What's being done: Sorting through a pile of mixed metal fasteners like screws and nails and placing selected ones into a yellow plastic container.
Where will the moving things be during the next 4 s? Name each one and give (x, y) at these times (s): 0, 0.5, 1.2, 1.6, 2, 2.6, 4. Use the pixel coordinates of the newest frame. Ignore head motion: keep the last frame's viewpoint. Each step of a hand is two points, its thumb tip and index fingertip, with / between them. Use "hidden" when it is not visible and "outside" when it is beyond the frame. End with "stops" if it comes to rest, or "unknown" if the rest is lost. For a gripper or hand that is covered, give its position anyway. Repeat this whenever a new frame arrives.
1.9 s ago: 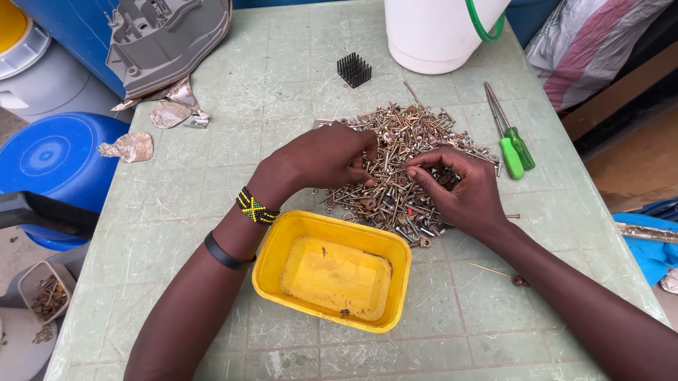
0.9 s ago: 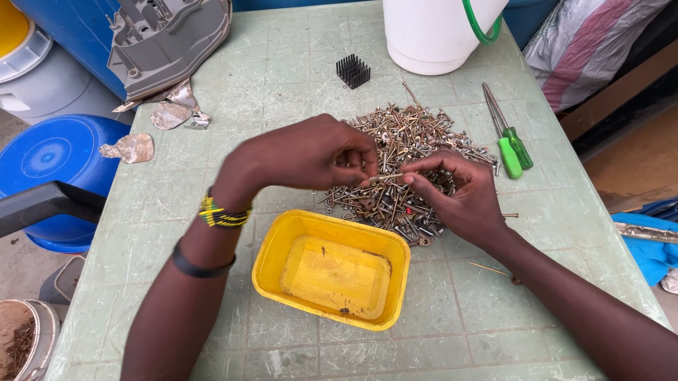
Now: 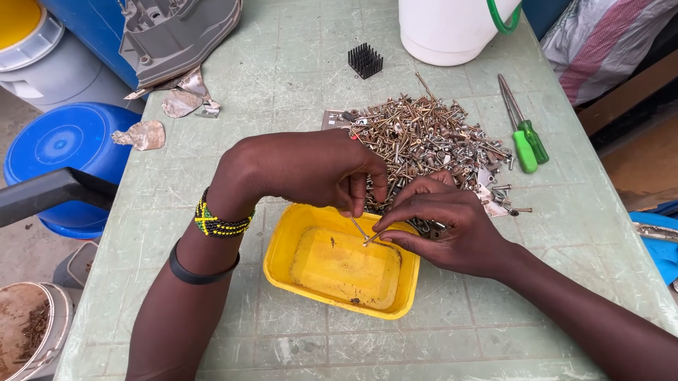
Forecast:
long metal screw: (360, 230) (305, 254) stops
long metal screw: (372, 238) (376, 251) (329, 242) stops
left hand: (351, 217)/(378, 205) (351, 183)/(377, 174) (353, 172)/(370, 166) (357, 188)/(376, 189) (375, 166)/(385, 146) (379, 175)/(385, 159) (355, 208)/(341, 216)
right hand: (382, 235)/(378, 230) (378, 241)/(380, 235) (368, 243)/(352, 239) (418, 178)/(409, 172) (430, 164)/(418, 145) (408, 184)/(410, 171) (411, 178)/(401, 180)

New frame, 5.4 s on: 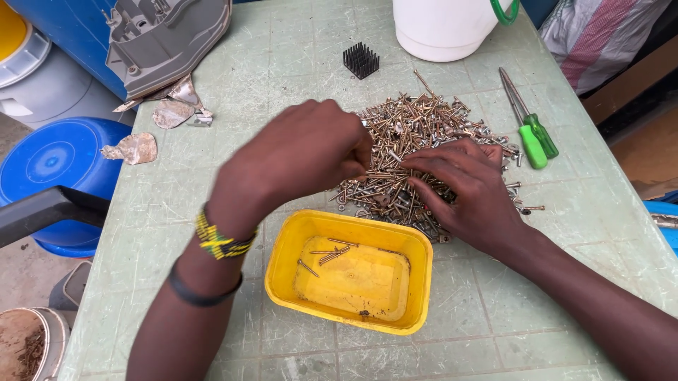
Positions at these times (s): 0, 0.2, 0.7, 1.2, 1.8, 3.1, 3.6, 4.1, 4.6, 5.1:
long metal screw: hidden hidden (404, 173) (388, 251) (313, 274) hidden hidden hidden hidden hidden
long metal screw: hidden hidden hidden hidden (412, 183) (354, 263) (354, 263) (354, 263) (354, 263) hidden
long metal screw: hidden hidden hidden hidden hidden hidden hidden hidden (378, 224) (338, 296)
left hand: (345, 170)/(349, 177) (368, 175)/(372, 172) (385, 180)/(381, 171) (380, 178)/(379, 173) (400, 190)/(407, 185) (371, 169)/(376, 166) (383, 165)/(376, 164) (366, 147)/(361, 152) (381, 154)/(368, 170) (374, 178)/(365, 177)
right hand: (407, 185)/(402, 166) (397, 197)/(396, 179) (417, 170)/(416, 160) (390, 244)/(391, 234) (407, 205)/(406, 176) (407, 185)/(405, 175) (426, 170)/(426, 171) (413, 188)/(413, 157) (399, 226)/(391, 212) (448, 171)/(443, 157)

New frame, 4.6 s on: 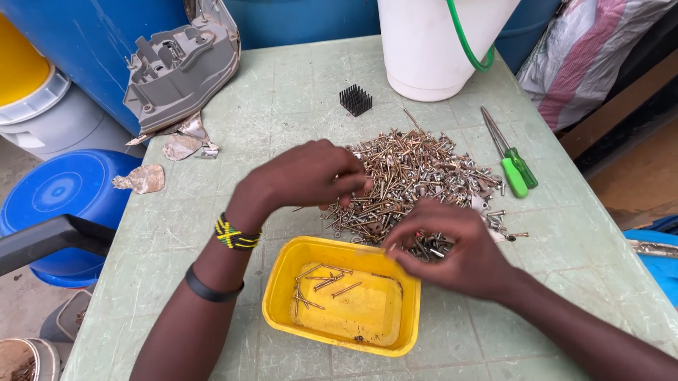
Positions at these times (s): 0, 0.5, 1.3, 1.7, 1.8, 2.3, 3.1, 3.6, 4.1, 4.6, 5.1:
long metal screw: (371, 252) (332, 323) stops
left hand: (372, 187)/(361, 201) (368, 209)/(360, 208) (327, 214)/(320, 211) (328, 243)/(333, 239) (334, 224)/(337, 220) (348, 203)/(352, 194) (332, 217)/(328, 226) (346, 216)/(344, 214) (354, 213)/(353, 211) (358, 209)/(353, 209) (339, 196)/(335, 192)
right hand: (389, 253)/(382, 240) (435, 202)/(430, 190) (378, 270)/(371, 254) (390, 192)/(378, 190) (388, 195)/(378, 193) (378, 196)/(380, 188) (386, 219)/(384, 211) (364, 231)/(368, 224) (371, 225)/(373, 216) (377, 220)/(381, 214) (375, 226)/(368, 222)

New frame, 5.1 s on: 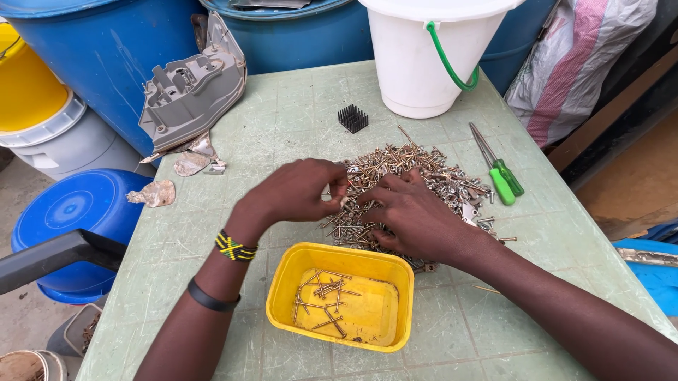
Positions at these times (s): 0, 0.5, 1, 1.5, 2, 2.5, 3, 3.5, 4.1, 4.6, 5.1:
yellow plastic container: (340, 297) (340, 297) (340, 297) (340, 297) (337, 301) (362, 297) stops
long metal screw: hidden hidden hidden hidden hidden (358, 252) (358, 281) (358, 281) (358, 281) (358, 281) hidden
left hand: (339, 202)/(336, 199) (327, 209)/(338, 201) (308, 223)/(330, 221) (324, 224)/(338, 216) (347, 252)/(348, 249) (350, 233)/(351, 241) (361, 233)/(356, 231) (355, 218)/(353, 221) (359, 217)/(355, 217) (368, 216)/(369, 206) (353, 230)/(363, 229)
right hand: (374, 230)/(367, 226) (366, 233)/(369, 228) (355, 234)/(365, 231) (359, 232)/(360, 228) (363, 212)/(361, 206) (373, 247)/(369, 247) (610, 331)/(572, 346) (576, 332)/(554, 361) (394, 204)/(387, 198) (391, 204)/(388, 204) (376, 277)/(373, 266)

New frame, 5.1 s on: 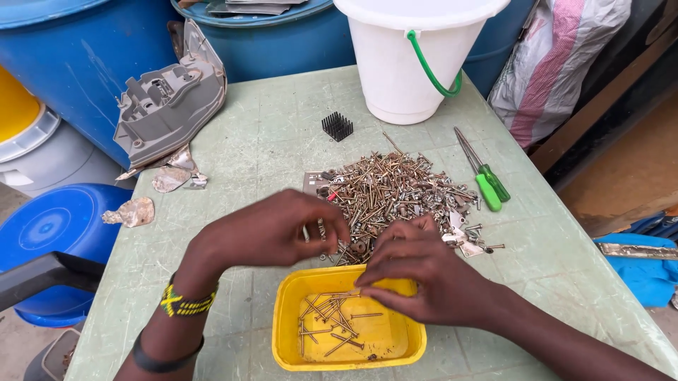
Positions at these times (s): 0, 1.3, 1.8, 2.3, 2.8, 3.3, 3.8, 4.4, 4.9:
yellow plastic container: (349, 316) (410, 295) (405, 290) stops
left hand: (336, 248)/(347, 246) (411, 251)/(404, 250) (396, 230)/(394, 228) (373, 203)/(376, 197) (353, 202)/(359, 193) (352, 202)/(349, 201) (365, 193)/(368, 189) (375, 211)/(381, 207) (382, 227)/(385, 215)
right hand: (361, 296)/(358, 284) (442, 246)/(423, 240) (443, 249)/(419, 239) (421, 222)/(414, 208) (428, 218)/(424, 209) (439, 221)/(433, 221) (431, 211)/(425, 203) (439, 231)/(436, 222) (434, 222)/(432, 212)

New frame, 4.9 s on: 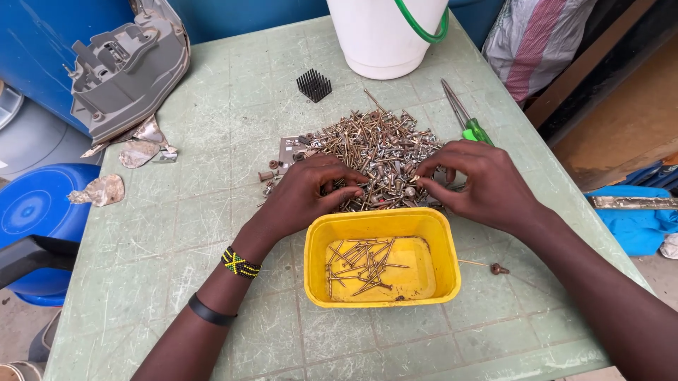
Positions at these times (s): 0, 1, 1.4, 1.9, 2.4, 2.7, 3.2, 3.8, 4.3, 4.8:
long metal screw: (415, 180) (388, 202) hidden hidden hidden hidden hidden hidden hidden hidden
short silver bolt: hidden hidden (366, 165) (385, 168) (407, 173) (453, 164) hidden hidden hidden hidden
left hand: (362, 192)/(365, 179) (381, 188)/(371, 180) (365, 166)/(364, 161) (380, 167)/(379, 158) (383, 175)/(384, 165) (369, 192)/(377, 182) (368, 176)/(362, 175) (377, 172)/(370, 179) (330, 162)/(336, 156) outside
right hand: (418, 183)/(416, 173) (406, 209)/(405, 195) (403, 235)/(399, 221) (403, 184)/(400, 161) (411, 181)/(406, 165) (459, 171)/(452, 161) (446, 170)/(440, 164) (409, 215)/(404, 200) (415, 185)/(412, 185) (417, 173)/(412, 170)

